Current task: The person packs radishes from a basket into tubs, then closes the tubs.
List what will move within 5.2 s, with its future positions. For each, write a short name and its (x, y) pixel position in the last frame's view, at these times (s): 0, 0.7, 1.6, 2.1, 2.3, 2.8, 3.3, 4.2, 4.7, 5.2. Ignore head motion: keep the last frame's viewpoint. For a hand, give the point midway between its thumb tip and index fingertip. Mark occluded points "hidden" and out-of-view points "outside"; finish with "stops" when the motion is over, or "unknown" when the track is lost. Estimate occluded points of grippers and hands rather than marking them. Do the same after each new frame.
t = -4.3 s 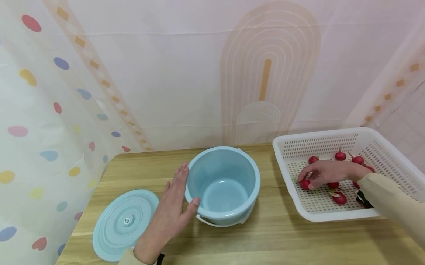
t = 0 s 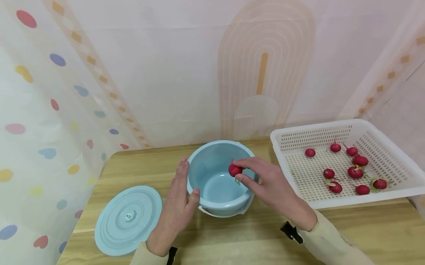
red radish: (235, 170) (231, 183) (232, 199) stops
right hand: (226, 172) (222, 174) (290, 165) (318, 165) (323, 167) (324, 174) (323, 177) (320, 185) (320, 189) (322, 180)

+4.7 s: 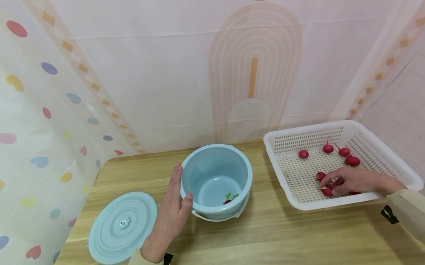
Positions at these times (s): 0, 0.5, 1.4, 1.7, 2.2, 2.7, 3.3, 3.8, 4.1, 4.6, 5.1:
red radish: (328, 191) (328, 182) (322, 167) (317, 165) (305, 163) (280, 165) (246, 172) (230, 175) (224, 175) (221, 176) (213, 187)
right hand: (314, 190) (315, 181) (314, 165) (309, 163) (299, 163) (275, 166) (241, 171) (224, 174) (216, 175) (211, 177) (215, 175)

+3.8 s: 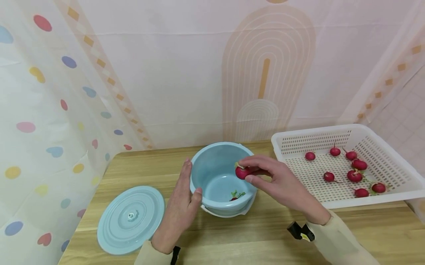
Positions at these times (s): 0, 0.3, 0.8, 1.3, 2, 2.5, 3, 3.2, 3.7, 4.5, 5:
red radish: (242, 172) (236, 172) (232, 173) (224, 183) stops
right hand: (233, 171) (226, 172) (220, 174) (224, 173) (276, 168) (306, 161) (314, 166) (314, 168) (314, 172) (315, 179) (318, 170)

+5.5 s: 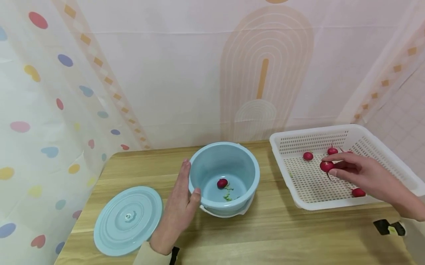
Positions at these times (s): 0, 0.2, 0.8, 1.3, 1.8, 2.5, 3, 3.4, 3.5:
red radish: (327, 166) (322, 165) (298, 165) (273, 164) (244, 164) (227, 174) (234, 184) stops
right hand: (317, 167) (312, 167) (289, 168) (264, 166) (234, 166) (216, 175) (226, 173) (273, 146) (280, 142)

